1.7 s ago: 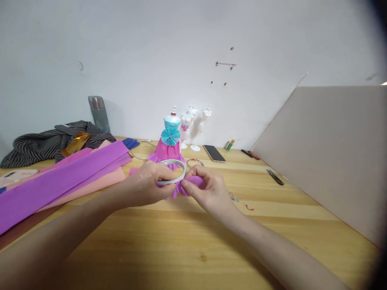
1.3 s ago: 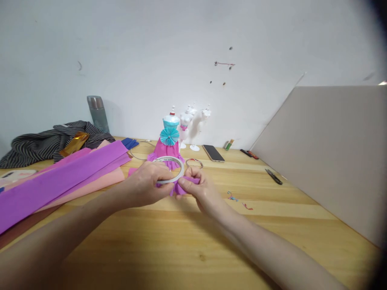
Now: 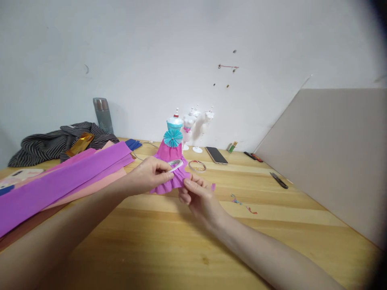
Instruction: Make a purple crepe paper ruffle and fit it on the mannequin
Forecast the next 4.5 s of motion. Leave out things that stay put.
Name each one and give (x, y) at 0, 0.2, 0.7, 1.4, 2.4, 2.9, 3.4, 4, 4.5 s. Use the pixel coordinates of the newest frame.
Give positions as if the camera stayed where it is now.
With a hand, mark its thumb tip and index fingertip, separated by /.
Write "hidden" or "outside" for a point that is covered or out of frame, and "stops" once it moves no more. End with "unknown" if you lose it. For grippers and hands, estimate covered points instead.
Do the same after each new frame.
purple crepe paper ruffle: (172, 181) (172, 180) (173, 182) (175, 183) (178, 190) (169, 195) (169, 213) (173, 218) (170, 208)
white double-sided tape roll: (174, 165) (174, 164) (174, 166) (174, 169) (171, 178) (167, 182) (166, 195) (166, 200) (166, 192)
left hand: (175, 176)/(163, 184) (174, 175)/(164, 183) (176, 176)/(165, 183) (173, 181)/(167, 189) (173, 187)/(163, 195) (175, 167)/(167, 195) (179, 164)/(173, 201) (179, 166)/(174, 201) (185, 176)/(172, 199)
right hand: (183, 179)/(187, 188) (185, 178)/(187, 188) (176, 185)/(179, 192) (185, 172)/(188, 180) (185, 174)/(178, 179) (190, 169)/(175, 184) (188, 171)/(175, 189) (185, 172)/(174, 189) unknown

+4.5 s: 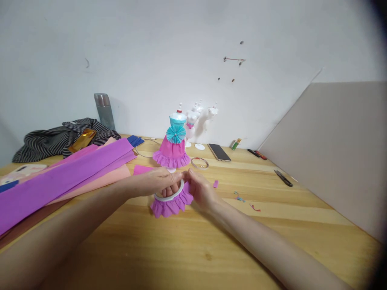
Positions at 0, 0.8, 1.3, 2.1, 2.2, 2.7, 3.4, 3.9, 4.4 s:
purple crepe paper ruffle: (173, 205) (175, 185) (183, 184) (185, 184) (187, 182) (186, 184) (185, 186) stops
white double-sided tape roll: (169, 189) (174, 169) stops
left hand: (188, 173)/(175, 196) (173, 182)/(165, 189) (172, 181)/(172, 193) (172, 181)/(172, 193) (172, 181)/(172, 192) (174, 180)/(176, 193) (173, 182)/(170, 193) (173, 181)/(167, 191) (174, 180)/(171, 192)

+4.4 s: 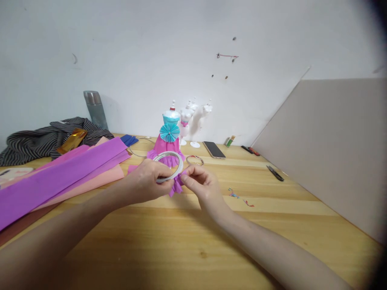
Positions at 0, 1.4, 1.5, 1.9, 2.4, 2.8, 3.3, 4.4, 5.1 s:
purple crepe paper ruffle: (177, 186) (177, 187) (178, 187) (178, 188) (173, 184) (165, 189) (168, 157) (169, 156) (165, 161)
white double-sided tape roll: (168, 166) (170, 168) (170, 167) (169, 167) (172, 167) (166, 176) (179, 154) (181, 152) (175, 158)
left hand: (167, 180)/(165, 192) (169, 181)/(169, 194) (170, 181)/(168, 193) (170, 180)/(162, 191) (168, 179)/(162, 190) (169, 186)/(156, 190) (136, 144)/(138, 162) (183, 182)/(179, 182) (179, 164)/(176, 163)
right hand: (178, 176)/(183, 181) (182, 177)/(186, 181) (183, 176)/(186, 181) (181, 174)/(186, 181) (186, 164)/(192, 183) (181, 177)/(172, 178) (185, 170)/(180, 173) (187, 166)/(181, 168) (184, 169)/(176, 170)

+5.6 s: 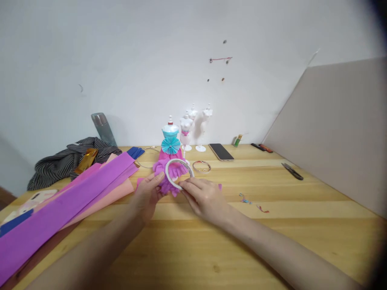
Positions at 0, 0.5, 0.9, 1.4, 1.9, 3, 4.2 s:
purple crepe paper ruffle: (165, 179) (165, 186) (165, 183) (165, 185) (156, 176) (157, 180) (155, 178)
white double-sided tape roll: (179, 174) (175, 180) (172, 179) (171, 175) (163, 167) (166, 168) (163, 165)
blue-handled thread snips: hidden hidden hidden (199, 198) (209, 184) (197, 182) (195, 182)
left hand: (168, 171)/(171, 175) (167, 171)/(171, 176) (170, 177)/(169, 172) (168, 177)/(162, 171) (161, 169)/(154, 163) (168, 175)/(165, 165) (169, 173)/(165, 167)
right hand: (185, 189)/(178, 187) (182, 192)/(173, 188) (192, 182)/(185, 174) (205, 203)/(202, 201) (207, 188)/(207, 185) (192, 180)/(191, 191) (194, 181)/(184, 175)

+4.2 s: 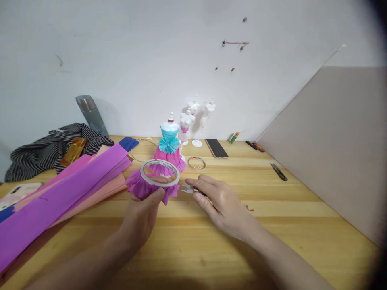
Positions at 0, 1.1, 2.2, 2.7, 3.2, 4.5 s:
purple crepe paper ruffle: (151, 188) (155, 190) (158, 189) (159, 188) (161, 190) (162, 192)
white double-sided tape roll: (160, 173) (165, 177) (167, 176) (168, 177) stops
right hand: (193, 191)/(181, 181) (190, 191)/(191, 201) (188, 190)/(191, 202) (189, 190)/(187, 197) (190, 192)/(188, 190) (191, 189)/(188, 190)

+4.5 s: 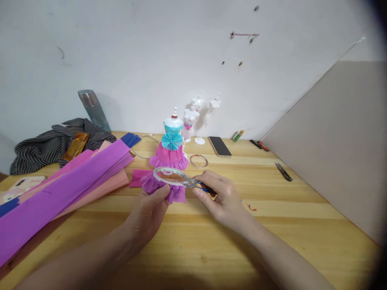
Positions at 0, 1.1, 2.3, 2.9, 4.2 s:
purple crepe paper ruffle: (163, 188) (165, 191) (166, 195) (165, 196) (172, 205)
white double-sided tape roll: (171, 176) (176, 181) (173, 187) (174, 190) (177, 200)
blue-handled thread snips: (200, 185) (248, 166) (191, 193) (189, 194) (197, 185)
left hand: (172, 182)/(170, 169) (181, 193)/(178, 182) (180, 194)/(180, 191) (181, 195)/(182, 190) (176, 201)/(173, 200)
right hand: (193, 187)/(190, 187) (231, 161)/(241, 175) (189, 194)/(185, 196) (190, 199)/(183, 189) (191, 187)/(185, 181)

